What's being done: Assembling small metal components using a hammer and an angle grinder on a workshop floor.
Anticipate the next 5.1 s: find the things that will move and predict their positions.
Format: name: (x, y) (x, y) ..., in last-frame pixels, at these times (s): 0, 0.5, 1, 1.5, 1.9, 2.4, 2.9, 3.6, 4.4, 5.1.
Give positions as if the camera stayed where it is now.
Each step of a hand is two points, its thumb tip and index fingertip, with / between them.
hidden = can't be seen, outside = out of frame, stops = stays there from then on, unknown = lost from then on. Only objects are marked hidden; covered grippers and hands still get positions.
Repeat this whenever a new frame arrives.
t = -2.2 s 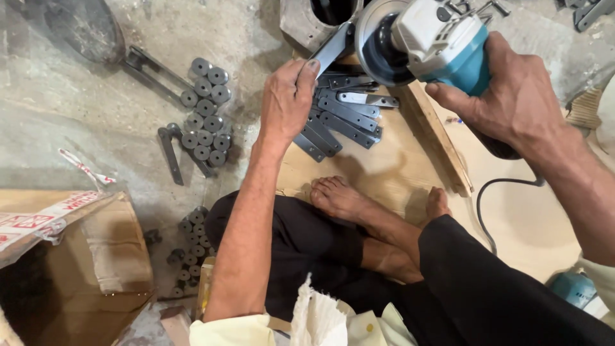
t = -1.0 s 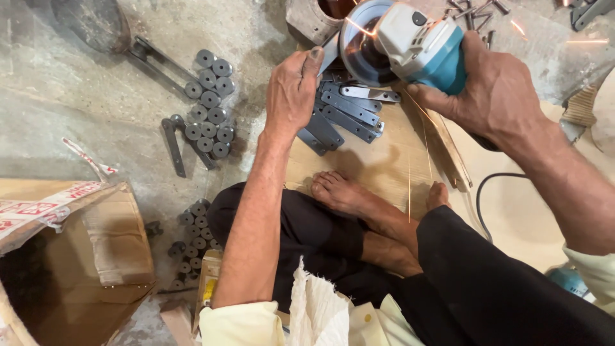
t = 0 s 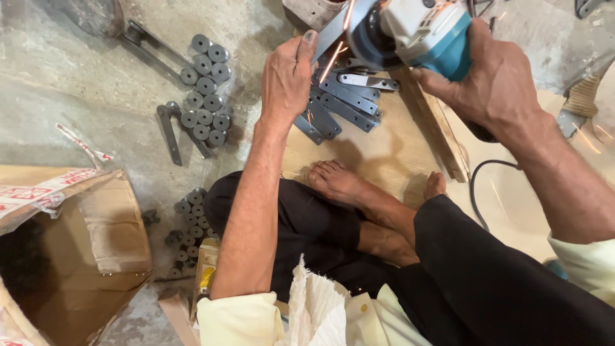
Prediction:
teal angle grinder: (437, 46) (533, 62) (539, 88) (548, 49) (551, 40) stops
wooden-handled hammer: (432, 120) (432, 120) (432, 120) (432, 120) (431, 93) (410, 66) (465, 48) (429, 43) (465, 57) (495, 48)
riveted two-strip metal hinge: (329, 37) (327, 26) (303, 32) (317, 33) (323, 38) (321, 40) (328, 25) stops
left hand: (312, 31)/(309, 60) (305, 30)/(310, 39) (278, 32)/(286, 61) (295, 35)/(306, 62) (307, 49)/(306, 66) (313, 44)/(306, 58) (313, 36)/(309, 57) (315, 36)/(309, 51) (310, 31)/(308, 61) (311, 33)/(307, 54)
right hand: (423, 78)/(465, 37) (567, 54)/(510, 59) (512, 122)/(505, 123) (512, 89)/(537, 85) (426, 126)/(447, 115) (427, 91)/(442, 77) (438, 76)/(442, 74) (431, 87)/(454, 84) (438, 89)/(452, 87) (461, 66)/(461, 70)

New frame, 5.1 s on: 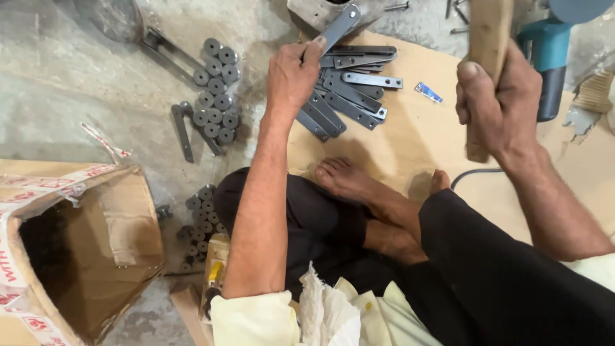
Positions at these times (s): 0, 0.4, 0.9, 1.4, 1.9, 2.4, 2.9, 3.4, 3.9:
wooden-handled hammer: (488, 48) (481, 49) (412, 56) (471, 80) (486, 133) stops
riveted two-strip metal hinge: (334, 32) (336, 30) (336, 34) (324, 59) (362, 148) (353, 153) (365, 150) (357, 137) (364, 148)
left hand: (318, 39)/(314, 59) (322, 37)/(318, 64) (323, 41)/(319, 57) (312, 71)/(332, 87) (342, 154)/(351, 183) (368, 170)/(362, 168) (372, 166)/(363, 167) (351, 149)/(343, 136) (343, 144)/(365, 175)
right hand: (461, 68)/(462, 72) (454, 79)/(460, 73) (417, 97)/(436, 86) (459, 114)/(474, 111) (381, 127)/(376, 103) (362, 130)/(359, 136) (372, 129)/(366, 117) (367, 120)/(374, 141) (364, 123)/(371, 114)

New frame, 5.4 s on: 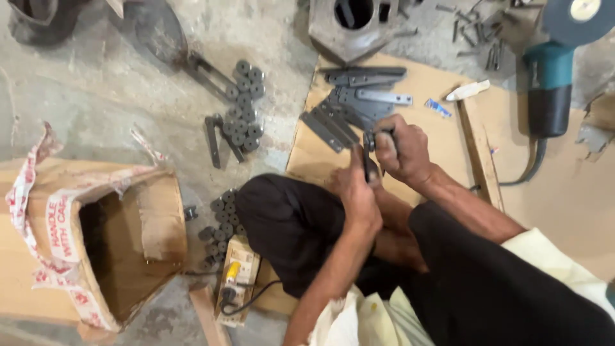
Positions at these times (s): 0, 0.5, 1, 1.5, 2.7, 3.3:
riveted two-strip metal hinge: (371, 154) (373, 135) (378, 128) (435, 1) hidden hidden
left hand: (352, 150)/(368, 165) (372, 149)/(373, 153) (389, 153)/(371, 138) (345, 143)/(345, 141) (387, 115)/(386, 84) (349, 70)/(363, 81)
right hand: (381, 126)/(379, 128) (379, 139)/(380, 119) (381, 104)/(372, 117) (349, 182)/(345, 173) (417, 120)/(405, 112) (484, 63)/(474, 58)

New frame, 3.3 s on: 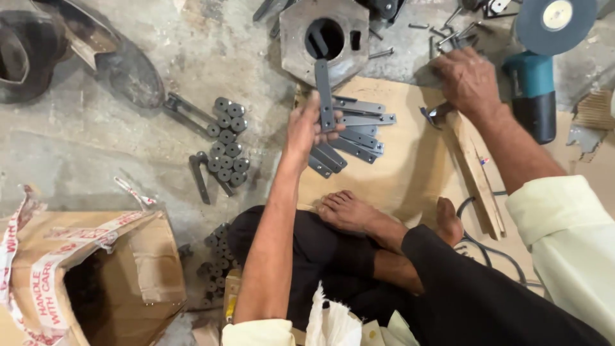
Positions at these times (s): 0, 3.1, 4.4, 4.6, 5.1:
wooden-handled hammer: (476, 168) (476, 168) (378, 74) (364, 84) (358, 80)
flat metal strip with holes: (325, 94) (330, 84) (326, 78) stops
left hand: (314, 93)/(330, 100) (320, 73)/(320, 74) (319, 68)/(320, 59) (320, 70)/(322, 61) (321, 72)/(305, 68)

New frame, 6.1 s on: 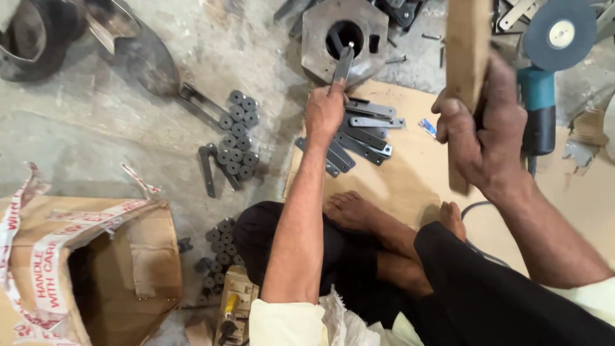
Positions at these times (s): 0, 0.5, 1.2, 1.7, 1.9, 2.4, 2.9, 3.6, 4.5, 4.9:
wooden-handled hammer: (467, 62) (486, 66) (400, 74) (417, 64) (461, 76) (384, 81) (436, 86) (441, 122) (434, 159) (434, 159)
flat metal strip with holes: (342, 69) (340, 65) (340, 69) (336, 68) (336, 67) (336, 71) (338, 67) (346, 58) (307, 131) (220, 156)
left hand: (341, 79)/(343, 100) (337, 76)/(343, 100) (337, 78)/(342, 100) (337, 78)/(343, 101) (336, 78)/(343, 104) (336, 79)/(342, 104) (338, 81)/(346, 94) (353, 70)/(354, 79) (315, 134)/(310, 131) (232, 155)/(224, 153)
right hand: (443, 100)/(458, 61) (440, 77)/(462, 33) (402, 92)/(412, 61) (417, 96)/(422, 78) (443, 89)/(439, 79) (397, 99)/(410, 69) (418, 100)/(425, 84) (428, 127)/(429, 122) (437, 136)/(450, 132) (386, 141)/(385, 129)

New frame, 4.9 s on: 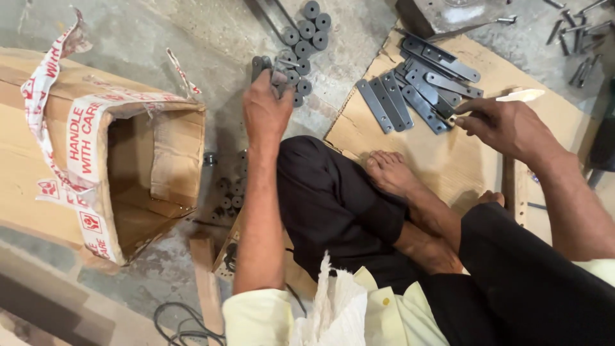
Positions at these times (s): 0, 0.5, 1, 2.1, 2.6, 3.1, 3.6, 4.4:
wooden-handled hammer: (515, 168) (515, 168) (515, 168) (515, 168) (515, 168) (515, 168) (511, 180) (595, 49)
flat metal strip with holes: (279, 82) (317, 79) (396, 101) (439, 88) (439, 87) (453, 74) (465, 0) (476, 0)
small steel rivet pin: hidden (331, 77) (417, 94) (456, 77) (456, 71) hidden hidden hidden
round grey roller spacer: hidden hidden (427, 109) (462, 79) (463, 72) (470, 59) outside outside
dark metal strip with holes: hidden hidden hidden hidden hidden (468, 88) outside outside
left hand: (291, 85)/(284, 80) (321, 98)/(310, 78) (423, 120)/(410, 102) (430, 103)/(437, 66) (439, 106)/(438, 66) (463, 71)/(476, 23) (456, 3)/outside outside
right hand: (464, 123)/(465, 109) (450, 124)/(446, 115) (435, 111)/(420, 97) (459, 89)/(467, 66) (467, 75)/(467, 62) (473, 74)/(492, 52) (495, 163)/(510, 152) (538, 92)/outside

